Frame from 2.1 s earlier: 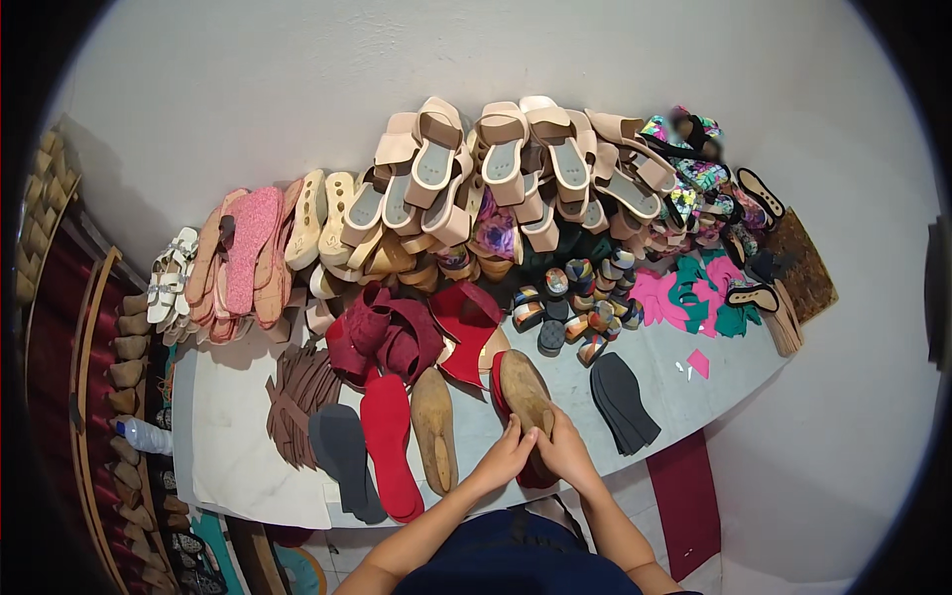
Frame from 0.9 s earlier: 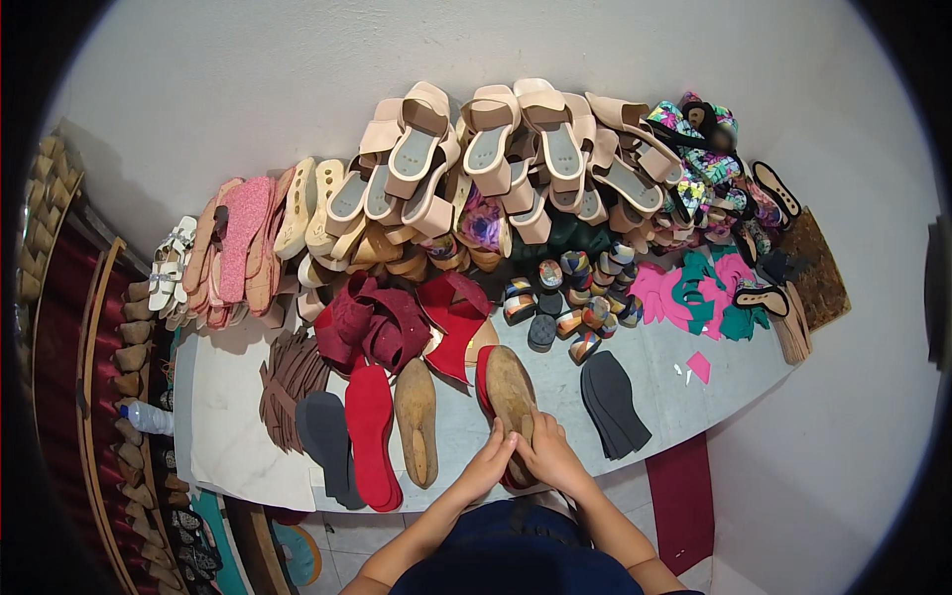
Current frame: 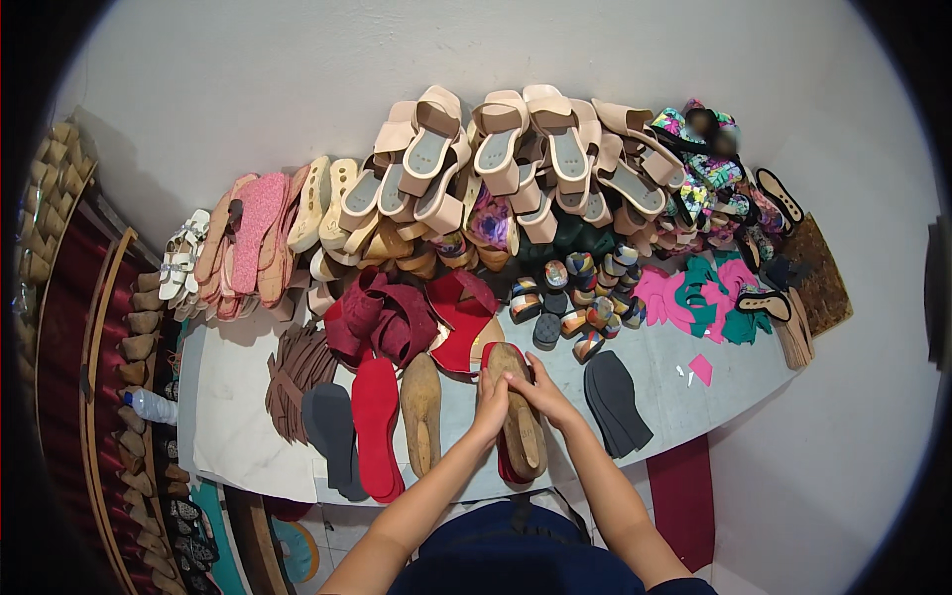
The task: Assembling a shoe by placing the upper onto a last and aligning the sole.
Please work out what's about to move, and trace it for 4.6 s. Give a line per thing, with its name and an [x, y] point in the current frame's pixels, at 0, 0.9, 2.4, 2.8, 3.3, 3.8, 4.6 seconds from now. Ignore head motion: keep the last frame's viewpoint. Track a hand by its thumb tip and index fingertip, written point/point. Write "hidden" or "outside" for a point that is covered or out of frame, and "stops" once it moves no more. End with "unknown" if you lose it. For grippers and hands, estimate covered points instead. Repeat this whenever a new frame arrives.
wooden shoe last: [516, 414] [523, 408] [515, 404] [499, 402] [500, 387] [495, 388] [449, 401]
red insole: [501, 430] [505, 416] [494, 417] [518, 391] [478, 401] [517, 388] hidden
left hand: [502, 371]/[488, 367] [519, 386]/[491, 369] [462, 372]/[496, 364] [462, 366]/[503, 367] [444, 367]/[497, 358] [450, 363]/[513, 361] [414, 377]/[470, 377]
right hand: [510, 373]/[528, 355] [529, 370]/[536, 348] [554, 440]/[509, 409] [516, 434]/[526, 384] [510, 446]/[534, 384] [505, 464]/[536, 408] [523, 400]/[520, 377]

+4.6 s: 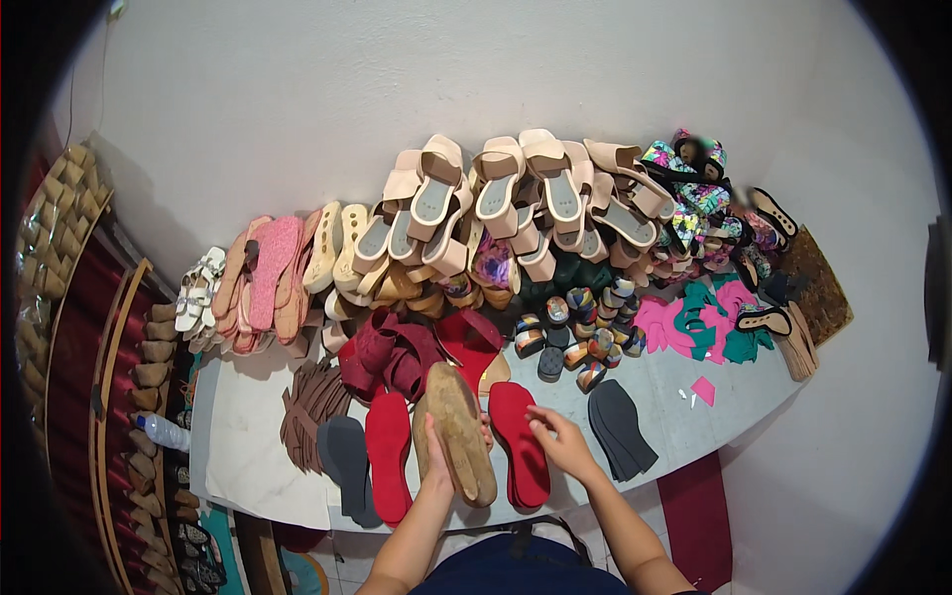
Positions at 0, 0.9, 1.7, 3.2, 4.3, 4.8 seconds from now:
wooden shoe last: [460, 433] [447, 434] [472, 449] [509, 463] [490, 448] [499, 449]
maroon fabric shoe upper: [469, 335] [484, 377] [503, 400] [511, 403] [507, 400] [512, 409]
left hand: [425, 410]/[479, 409] [413, 414]/[464, 415] [439, 421]/[495, 424] [474, 423]/[539, 442] [462, 405]/[530, 423] [471, 407]/[531, 426]
right hand: [529, 429]/[527, 408] [513, 397]/[500, 382] [533, 440]/[527, 399] [545, 405]/[529, 385] [546, 407]/[534, 390] [549, 415]/[540, 399]

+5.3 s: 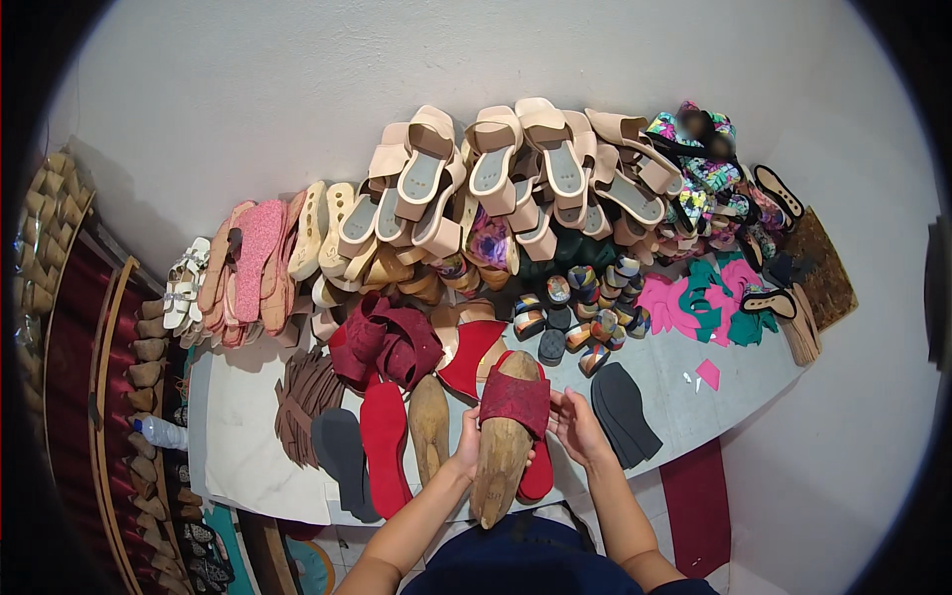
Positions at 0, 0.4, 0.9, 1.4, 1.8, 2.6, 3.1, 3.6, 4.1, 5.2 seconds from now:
wooden shoe last: [506, 442] [510, 441] [519, 442] [519, 443] [519, 444] [515, 463] [492, 441] [485, 442] [495, 433] [505, 439]
red insole: hidden hidden [492, 453] [497, 447] [495, 455] [511, 447] [522, 441] [515, 441] hidden hidden
left hand: [478, 404]/[532, 422] [478, 403]/[534, 420] [493, 400]/[540, 414] [488, 404]/[539, 419] [486, 405]/[532, 417] [482, 409]/[543, 430] [469, 399]/[532, 418] [465, 399]/[526, 412] [462, 392]/[521, 403] [473, 394]/[534, 416]
right hand: [557, 396]/[540, 384] [543, 397]/[535, 382] [553, 396]/[547, 378] [551, 399]/[560, 374] [548, 400]/[546, 383] [504, 430]/[502, 411] [552, 402]/[546, 385] [537, 416]/[529, 397] [530, 424]/[541, 385] [515, 387]/[523, 363]

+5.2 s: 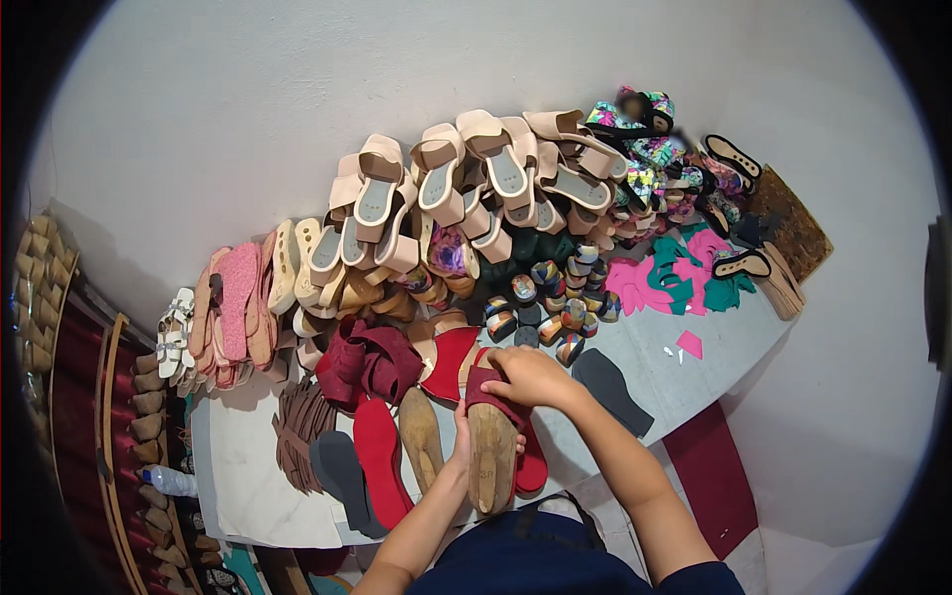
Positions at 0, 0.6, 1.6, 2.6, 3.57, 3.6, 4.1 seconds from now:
maroon fabric shoe upper: [495, 391] [497, 364] [503, 386] stops
left hand: [455, 398]/[518, 411] [442, 410]/[508, 402] [450, 433]/[506, 407] [460, 412]/[517, 416] [453, 406]/[513, 410] [453, 406]/[512, 410] [464, 406]/[520, 410]
right hand: [491, 383]/[496, 360] [511, 364]/[501, 358] [509, 388]/[515, 383] [553, 409]/[566, 400] [524, 397]/[516, 398] [524, 397]/[516, 398] [537, 396]/[543, 380]

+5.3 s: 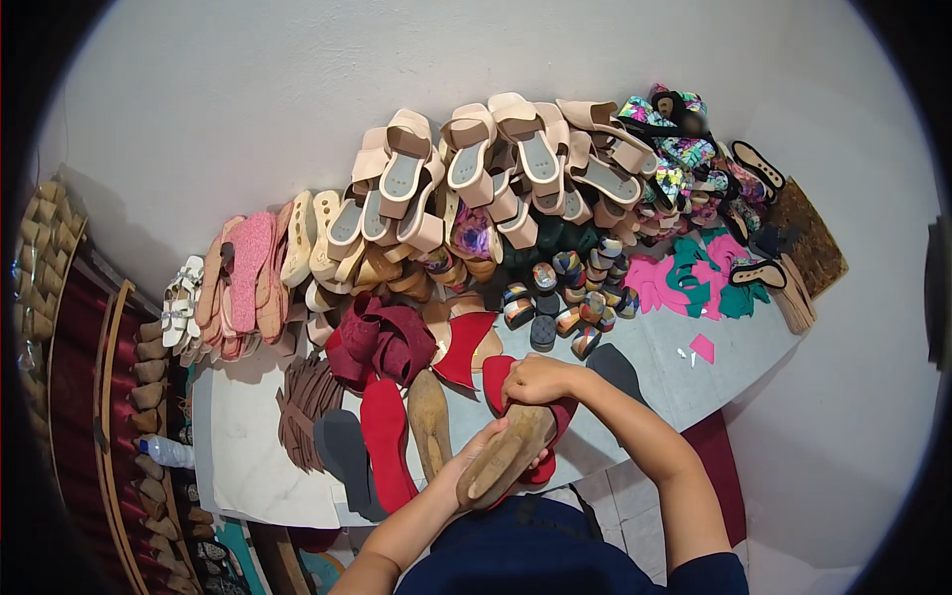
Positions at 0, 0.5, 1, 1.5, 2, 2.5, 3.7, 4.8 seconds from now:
wooden shoe last: [515, 445] [512, 441] [509, 430] [504, 432] [504, 435] [518, 434] [522, 424] [483, 406]
red insole: hidden hidden hidden hidden [507, 481] hidden [532, 462] [502, 450]
maroon fabric shoe upper: [553, 408] [554, 405] [525, 388] [525, 382] [526, 389] [538, 389] [539, 377] [507, 358]
left hand: [506, 418]/[541, 430] [497, 408]/[537, 421] [492, 417]/[528, 424] [485, 419]/[525, 415] [472, 418]/[527, 418] [490, 432]/[537, 432] [474, 395]/[545, 408] [443, 391]/[505, 391]
right hand: [511, 396]/[513, 402] [487, 398]/[515, 401] [506, 357]/[494, 334] [514, 342]/[511, 334] [551, 341]/[518, 338] [570, 346]/[532, 346] [555, 336]/[530, 349] [543, 367]/[524, 358]

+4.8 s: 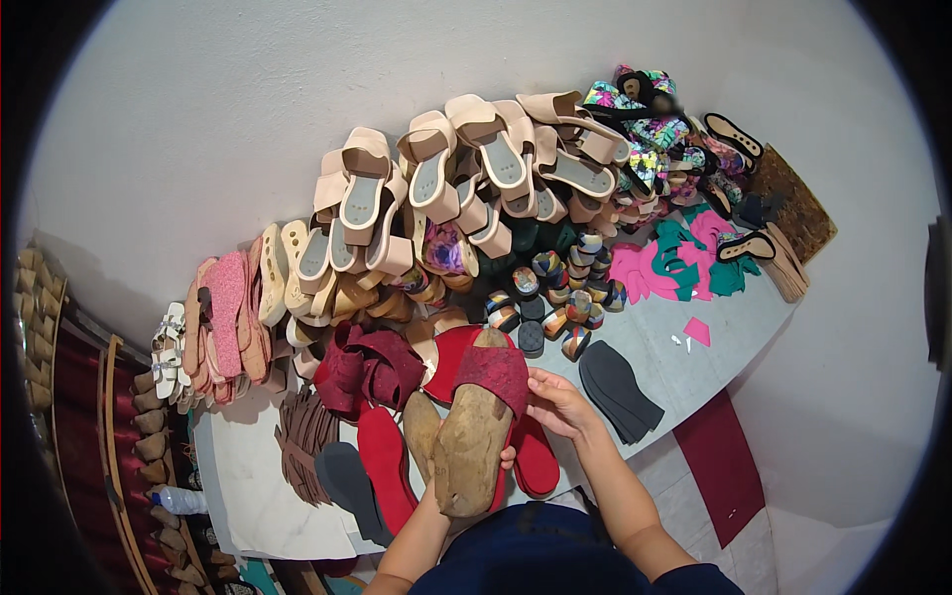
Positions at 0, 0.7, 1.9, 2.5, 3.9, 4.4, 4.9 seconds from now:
wooden shoe last: [476, 427] [482, 424] [508, 427] [500, 422] [516, 448] stops
maroon fabric shoe upper: [494, 375] [498, 371] [507, 375] [500, 370] [531, 398] stops
left hand: [434, 417]/[496, 409] [444, 413]/[505, 416] [491, 437]/[513, 413] [474, 424]/[520, 422] [516, 453]/[510, 404] [519, 456]/[499, 396] [504, 445]/[510, 409]
right hand: [532, 380]/[512, 371] [528, 375]/[512, 361] [534, 378]/[523, 367] [526, 382]/[514, 366] [499, 372]/[503, 371] [510, 377]/[509, 376] [490, 396]/[508, 381]

